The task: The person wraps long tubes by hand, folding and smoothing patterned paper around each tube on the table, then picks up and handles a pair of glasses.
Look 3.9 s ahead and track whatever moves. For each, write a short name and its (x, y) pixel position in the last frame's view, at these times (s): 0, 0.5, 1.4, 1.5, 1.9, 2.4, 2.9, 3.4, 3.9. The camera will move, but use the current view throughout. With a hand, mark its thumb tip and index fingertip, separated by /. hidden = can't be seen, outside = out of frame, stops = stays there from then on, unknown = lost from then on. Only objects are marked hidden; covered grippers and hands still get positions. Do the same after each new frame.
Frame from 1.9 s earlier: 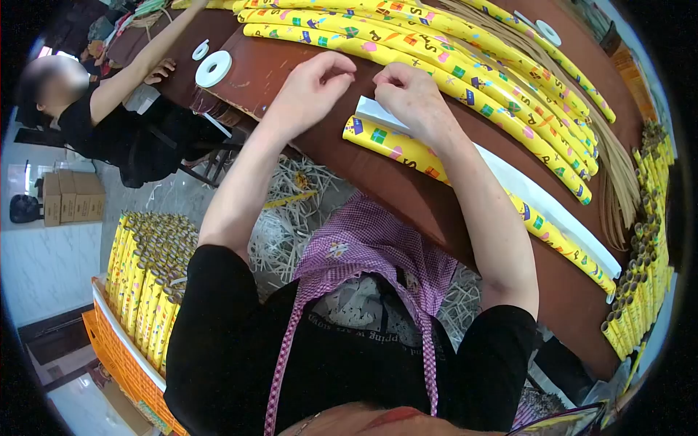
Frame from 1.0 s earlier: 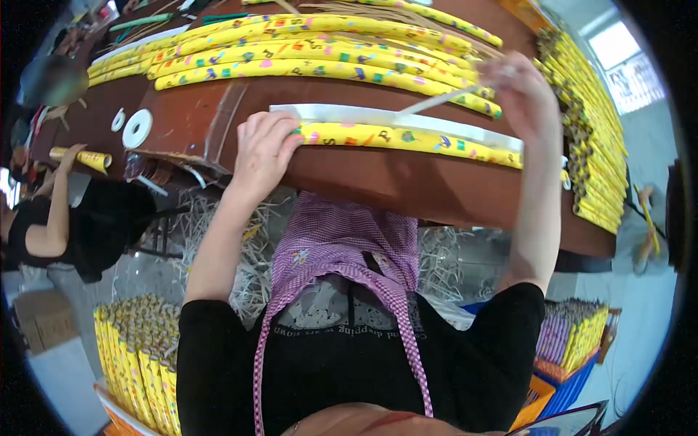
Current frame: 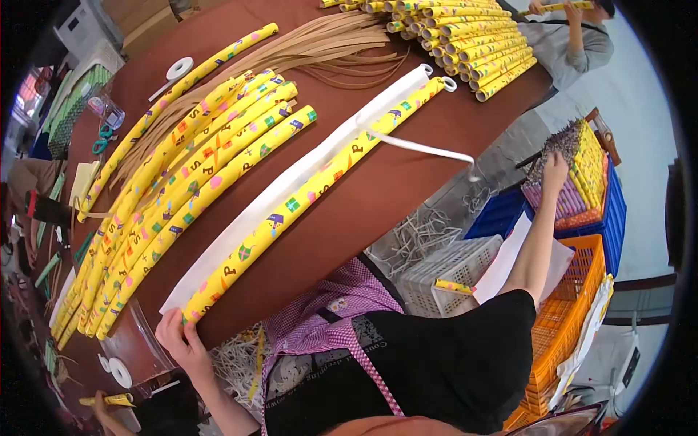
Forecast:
tube in yellow patterned paper: (294, 204) (295, 200) (309, 196) (308, 196) (309, 195) (310, 192) (322, 187) stops
white tape backing strip: (420, 147) (412, 171) (509, 75) (533, 90) (527, 174) hidden hidden hidden hidden
left hand: (185, 323)/(176, 314) (193, 327)/(178, 312) (176, 341)/(167, 330) (174, 343)/(164, 330) stops
right hand: (548, 152)/(554, 148) (389, 136)/(391, 130) (533, 75)/(528, 72) (561, 91)/(557, 88) (550, 159)/(549, 151) (466, 83)/(458, 77) (426, 82)/(417, 82) (429, 82)/(422, 85) (426, 83)/(425, 82)

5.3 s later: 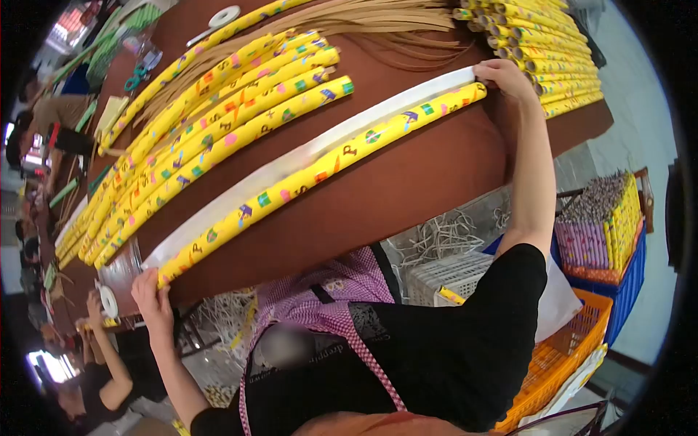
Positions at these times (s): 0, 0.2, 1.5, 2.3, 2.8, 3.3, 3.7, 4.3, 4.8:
tube in yellow patterned paper: (311, 174) (305, 177) (271, 214) (221, 240) (225, 238) (232, 236) (227, 238) (226, 245) (226, 252)
brown paper strip: hidden hidden hidden (229, 55) (216, 47) (183, 62) (183, 36) outside outside
left hand: (161, 284)/(154, 270) (162, 286)/(155, 271) (174, 286)/(160, 274) stops
right hand: (474, 68)/(476, 76) (477, 68)/(477, 74) (359, 93)/(347, 77) (178, 90)/(181, 88) (147, 68)/(152, 70) (133, 73)/(140, 70) (115, 30)/(120, 25) unknown

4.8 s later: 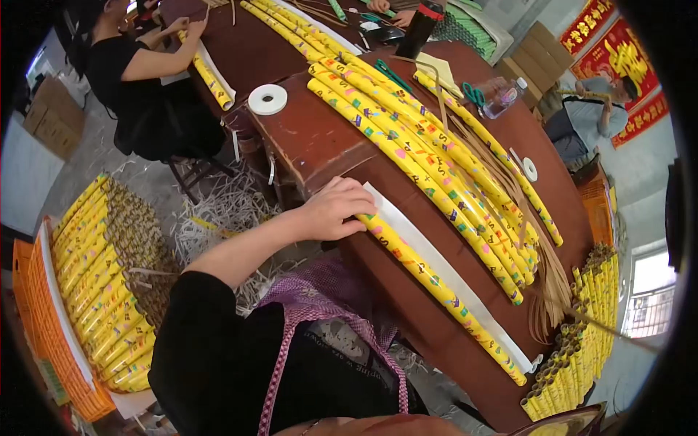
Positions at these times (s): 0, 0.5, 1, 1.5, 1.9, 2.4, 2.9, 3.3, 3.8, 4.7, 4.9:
tube in yellow patterned paper: (442, 292) (443, 305) (461, 316) (444, 294) (444, 291) (446, 292) stops
brown paper strip: (611, 330) (569, 415) (478, 304) (463, 278) stops
left hand: (359, 229)/(372, 213) (363, 243)/(375, 231) (362, 242)/(377, 229) (363, 236)/(377, 218) (360, 224)/(368, 218) (360, 203)/(368, 198) (362, 201)/(366, 195) (363, 200)/(366, 190) stops

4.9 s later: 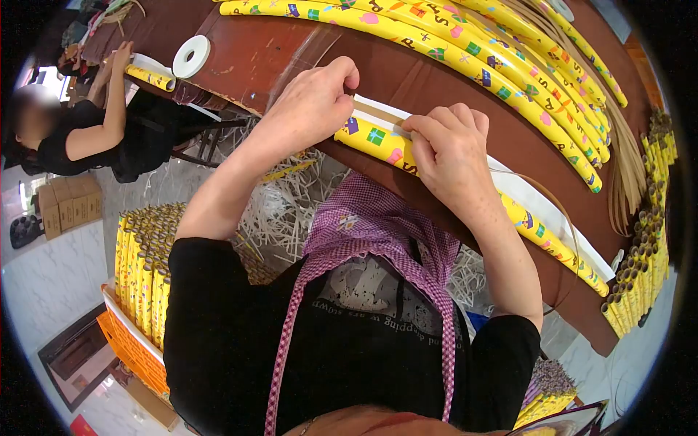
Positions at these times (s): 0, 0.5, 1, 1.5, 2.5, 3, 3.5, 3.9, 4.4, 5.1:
tube in yellow patterned paper: (508, 206) (510, 207) (512, 212) (512, 213) (512, 213) (486, 199) (498, 204) stops
brown paper strip: (523, 177) (526, 178) (527, 180) (527, 181) (531, 184) (549, 186) (517, 191) (518, 186) (511, 181) (505, 180)
left hand: (340, 97)/(343, 85) (343, 94)/(345, 89) (331, 81)/(335, 73) (354, 119)/(355, 109) (396, 155)/(395, 130) (396, 158)/(396, 134) (391, 155)/(396, 129) stops
right hand: (421, 134)/(413, 128) (422, 132)/(413, 128) (420, 134)/(413, 129) (421, 133)/(412, 131) (420, 133)/(415, 128) (481, 154)/(473, 148) (541, 210)/(534, 204) (547, 208)/(540, 202) (542, 204)/(535, 201) (541, 203)/(535, 202)

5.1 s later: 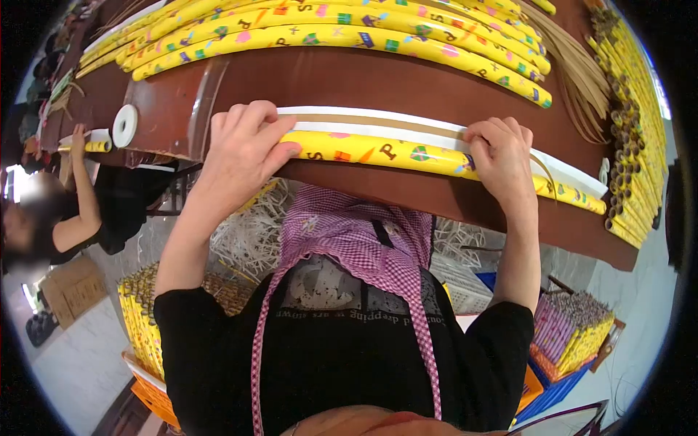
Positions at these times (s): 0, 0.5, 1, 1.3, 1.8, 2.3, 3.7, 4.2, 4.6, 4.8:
tube in yellow patterned paper: (417, 153) (419, 154) (424, 155) (452, 162) (469, 165) (463, 162) (475, 170) (482, 171) (489, 173) (483, 172)
brown paper strip: (420, 128) (426, 129) (438, 132) (465, 138) (484, 143) (476, 140) (510, 151) (535, 160) (499, 150) (494, 150)
left hand: (291, 149)/(287, 123) (317, 152)/(319, 123) (402, 159)/(403, 131) (450, 171)/(449, 141) (452, 173)/(456, 138) (453, 179)/(457, 141) (494, 176)/(496, 148) (527, 186)/(523, 158) (435, 184)/(458, 157) (420, 176)/(445, 151)
right hand: (479, 137)/(472, 138) (481, 138)/(474, 139) (480, 139)/(474, 139) (478, 139)/(474, 139) (507, 149)/(504, 146) (551, 166)/(545, 162) (550, 163)/(542, 160) (548, 164)/(541, 161) (547, 165)/(540, 163) (538, 167)/(530, 164)

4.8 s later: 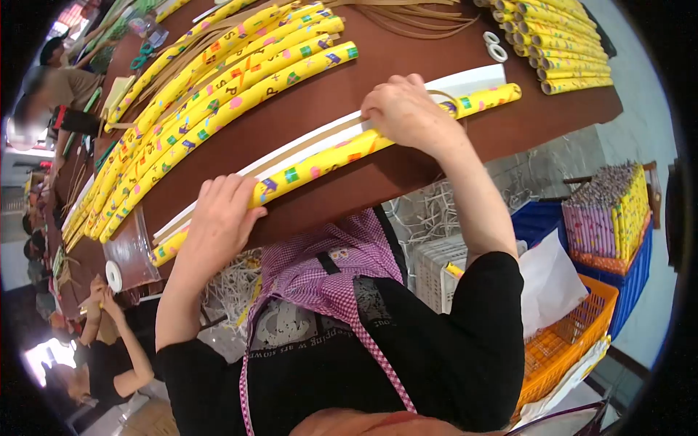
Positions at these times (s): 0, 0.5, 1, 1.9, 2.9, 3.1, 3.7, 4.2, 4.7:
tube in yellow patterned paper: (311, 168) (285, 180) (312, 167) (326, 161) (335, 159) (334, 163) (358, 154) stops
brown paper strip: (305, 144) (276, 156) (323, 136) (331, 131) (347, 126) (368, 118) (420, 103) (429, 99) (428, 99)
left hand: (259, 212)/(255, 183) (227, 222)/(220, 193) (329, 173)/(322, 139) (335, 172)/(321, 142) (345, 158)/(334, 134) (362, 147)/(354, 126) (424, 127)/(415, 104) stops
right hand: (375, 113)/(373, 117) (337, 132)/(334, 134) (339, 129)/(337, 129) (426, 100)/(419, 101) (432, 93)/(430, 97) (432, 93)/(429, 97) (432, 99)/(430, 98) (473, 86)/(468, 89) (491, 82)/(484, 84)

